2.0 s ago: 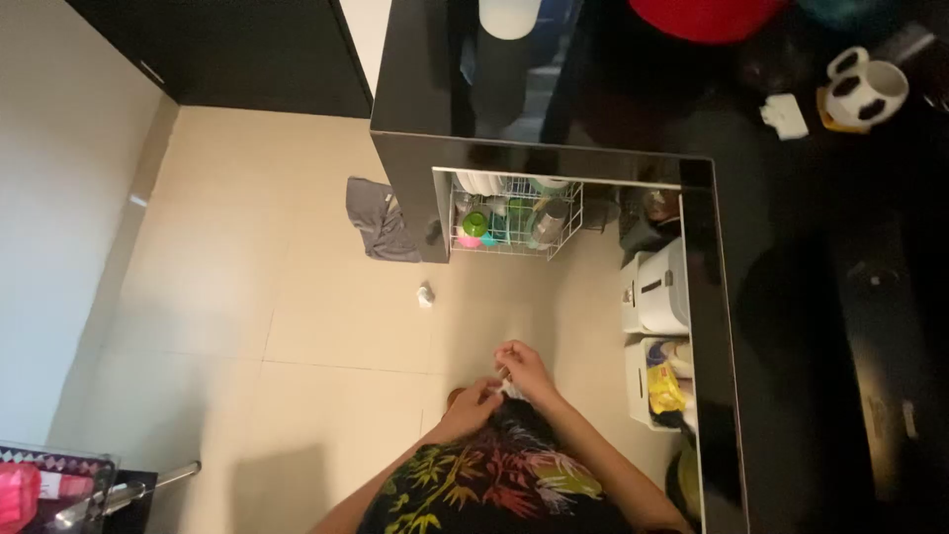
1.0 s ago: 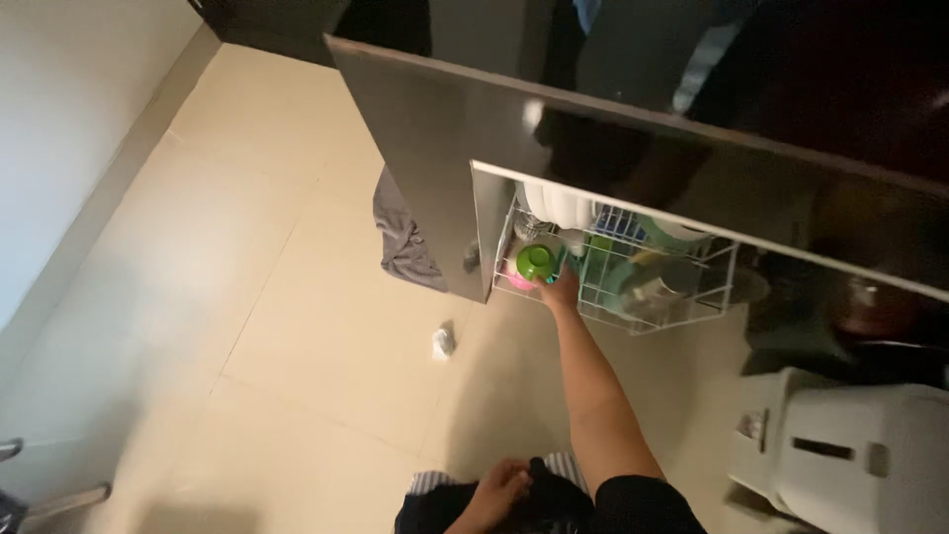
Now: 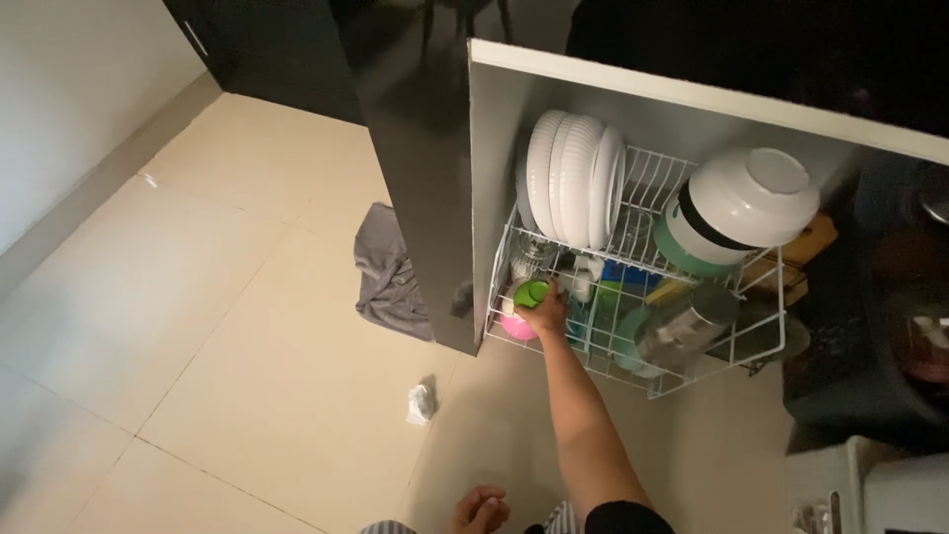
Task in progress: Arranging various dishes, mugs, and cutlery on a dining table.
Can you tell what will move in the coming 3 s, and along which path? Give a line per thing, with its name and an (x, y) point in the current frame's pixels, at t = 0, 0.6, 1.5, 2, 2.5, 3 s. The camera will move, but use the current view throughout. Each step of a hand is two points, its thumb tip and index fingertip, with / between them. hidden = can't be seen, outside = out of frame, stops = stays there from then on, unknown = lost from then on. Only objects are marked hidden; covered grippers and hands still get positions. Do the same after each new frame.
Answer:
dark green bowl: (531, 294) (567, 299) outside hidden hidden hidden
left hand: (494, 500)/(502, 494) (521, 497)/(527, 498) outside unknown
right hand: (515, 309)/(552, 275) (546, 318)/(586, 283) (576, 524)/(499, 515) unknown

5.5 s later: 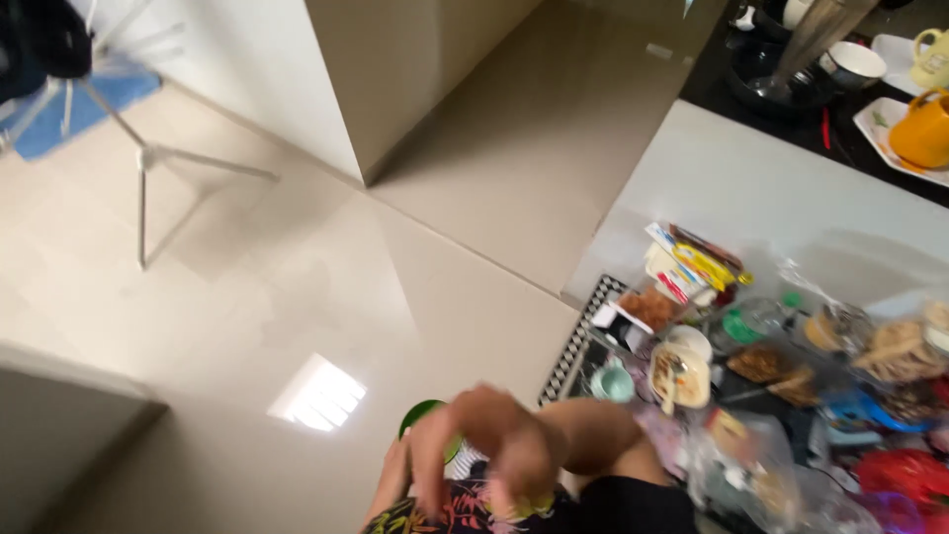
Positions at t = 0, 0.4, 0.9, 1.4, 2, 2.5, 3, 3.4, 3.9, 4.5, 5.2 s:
dark green bowl: (423, 421) (452, 309) (467, 224) (477, 157) (537, 100) (573, 88) (609, 38) (639, 47) (684, 78) (729, 68) (809, 74)
left hand: (407, 499)/(424, 498) (430, 299)/(445, 305) (445, 213)/(458, 229) (464, 139)/(471, 156) (524, 88)/(530, 105) (561, 80)/(559, 99) (603, 24)/(608, 43) (635, 30)/(638, 49) (681, 56)/(678, 77) (728, 49)/(733, 67) (818, 64)/(807, 86)
right hand: (505, 511)/(438, 495) (488, 264)/(486, 256) (489, 199)/(480, 201) (503, 141)/(489, 142) (562, 81)/(549, 81) (595, 69)/(588, 74) (626, 30)/(620, 39) (657, 42)/(654, 45) (705, 77)/(696, 84) (750, 65)/(740, 79) (834, 72)/(828, 83)

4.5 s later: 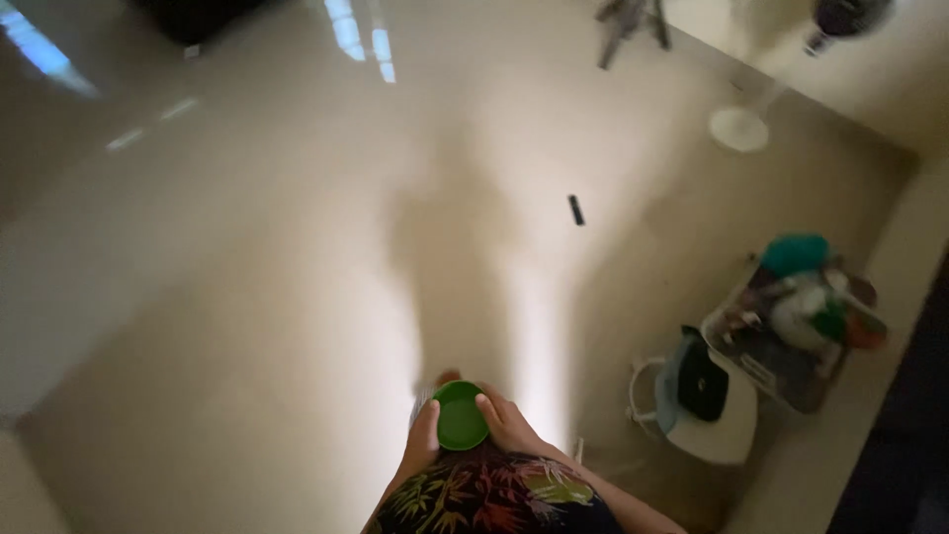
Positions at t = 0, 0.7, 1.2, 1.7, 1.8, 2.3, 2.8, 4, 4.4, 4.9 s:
dark green bowl: (460, 415) (513, 276) (644, 257) (820, 259) (849, 269) outside outside outside outside outside
left hand: (432, 403)/(455, 391) (505, 247)/(516, 262) (645, 232)/(645, 250) (803, 238)/(805, 260) (827, 242)/(835, 264) (916, 260)/(918, 274) (903, 260)/(903, 275) (910, 292)/(895, 305) stops
right hand: (479, 397)/(476, 384) (540, 267)/(539, 261) (674, 258)/(676, 265) (872, 260)/(877, 257) (895, 275)/(910, 271) outside outside outside outside outside

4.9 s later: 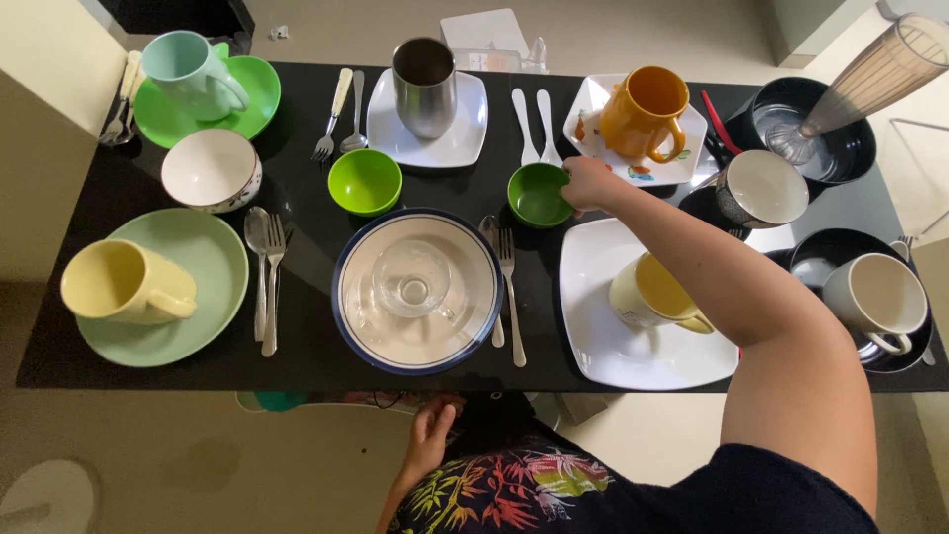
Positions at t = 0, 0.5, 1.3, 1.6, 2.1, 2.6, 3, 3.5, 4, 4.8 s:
pale green round plate: (162, 288) (162, 288) (162, 288) (162, 288) (171, 290) (165, 301) (156, 306) stops
white bowl with black pattern: (211, 171) (211, 171) (211, 171) (211, 171) (211, 171) (211, 171) (211, 171) (211, 171) (213, 174) (196, 183)
left hand: (450, 410)/(460, 406) (412, 431)/(415, 447) (121, 415)/(79, 421) (73, 373)/(51, 361) (86, 361)/(72, 346) (94, 369)/(82, 352) (40, 359)/(21, 344) (111, 194)/(135, 188) (166, 186)/(183, 181) (145, 194)/(162, 189)
right hand: (570, 193)/(565, 180) (591, 168)/(623, 148) (326, 461)/(308, 426) (210, 384)/(191, 354) (184, 361)/(173, 346) (177, 369)/(172, 360) (171, 377)/(168, 367) (224, 394)/(217, 377) (224, 386)/(213, 373) (226, 386)/(217, 376)

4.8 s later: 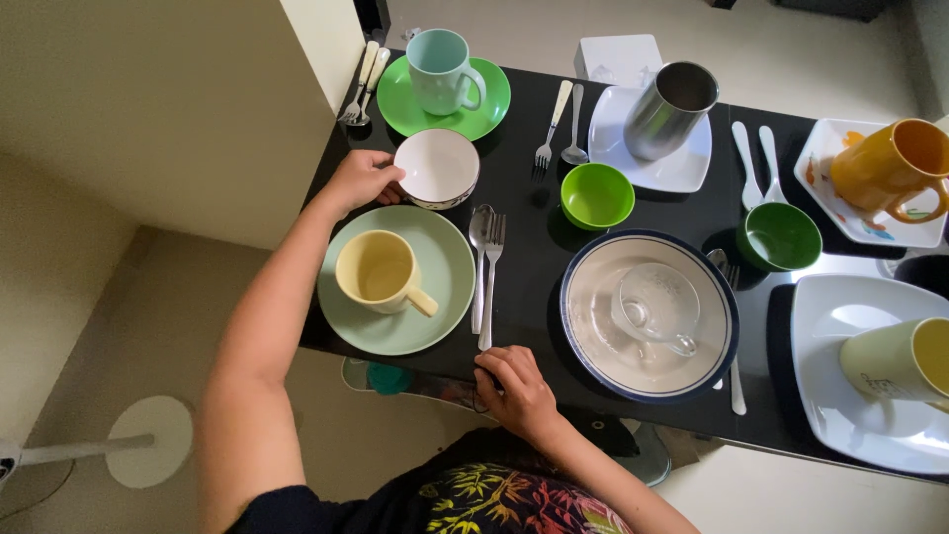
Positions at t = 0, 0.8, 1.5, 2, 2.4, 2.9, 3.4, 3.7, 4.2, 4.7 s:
white plastic fork: (746, 163) (746, 163) (746, 163) (746, 163) (751, 158) (745, 154) (757, 154) (766, 160) stops
left hand: (398, 173)/(405, 170) (479, 416)/(473, 395) (574, 254)/(591, 231) (568, 243)/(589, 233) (544, 240)/(571, 224) (566, 229)/(572, 217) (584, 231)/(573, 213) (584, 229)/(578, 214) (601, 253)/(598, 228) (590, 316)/(568, 292)
right hand: (480, 372)/(480, 361) (831, 303)/(840, 284) (765, 274)/(763, 264) (808, 215)/(808, 205) (757, 179)/(751, 172) (735, 182)/(732, 175) (741, 181)/(741, 173) (768, 170)/(760, 160) (774, 304)/(773, 287) (747, 363)/(753, 334)

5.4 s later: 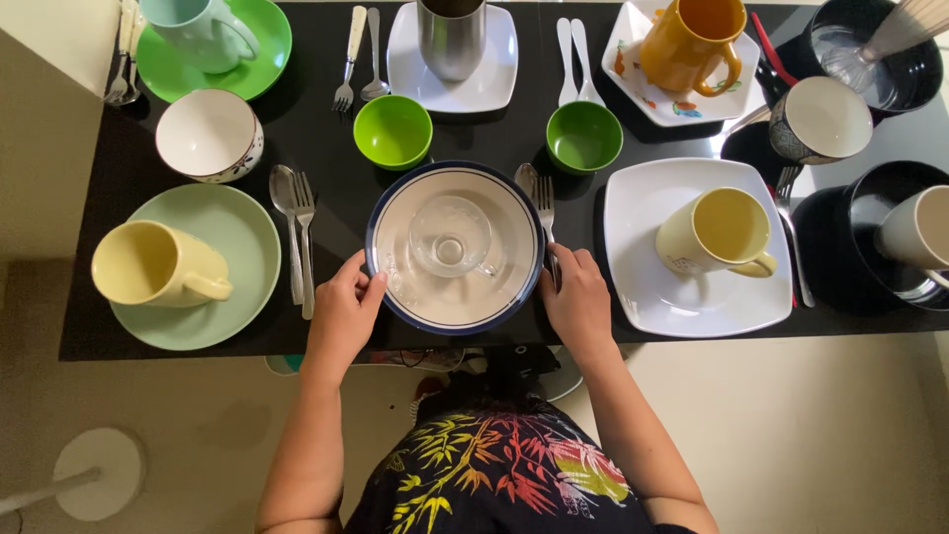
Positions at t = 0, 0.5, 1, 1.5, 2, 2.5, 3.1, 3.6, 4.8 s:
steel fork: (547, 228) (546, 222) (545, 225) (552, 243) (553, 246) (554, 245) (553, 245) (552, 247) (554, 228)
steel spoon: (529, 193) (529, 192) (529, 193) (539, 209) (532, 212) stops
left hand: (381, 275)/(364, 256) (380, 281)/(363, 261) (380, 283)/(363, 262) (382, 285)/(365, 262) (352, 279)/(337, 256) (316, 300)/(317, 275) (312, 309)/(319, 283) stops
right hand: (543, 274)/(550, 247) (542, 265)/(549, 237) (539, 268)/(540, 251) (539, 286)/(540, 275) (539, 296)/(541, 277) (541, 295)/(541, 278) (542, 290)/(542, 274) (541, 289)/(546, 266) (557, 257)/(557, 245)

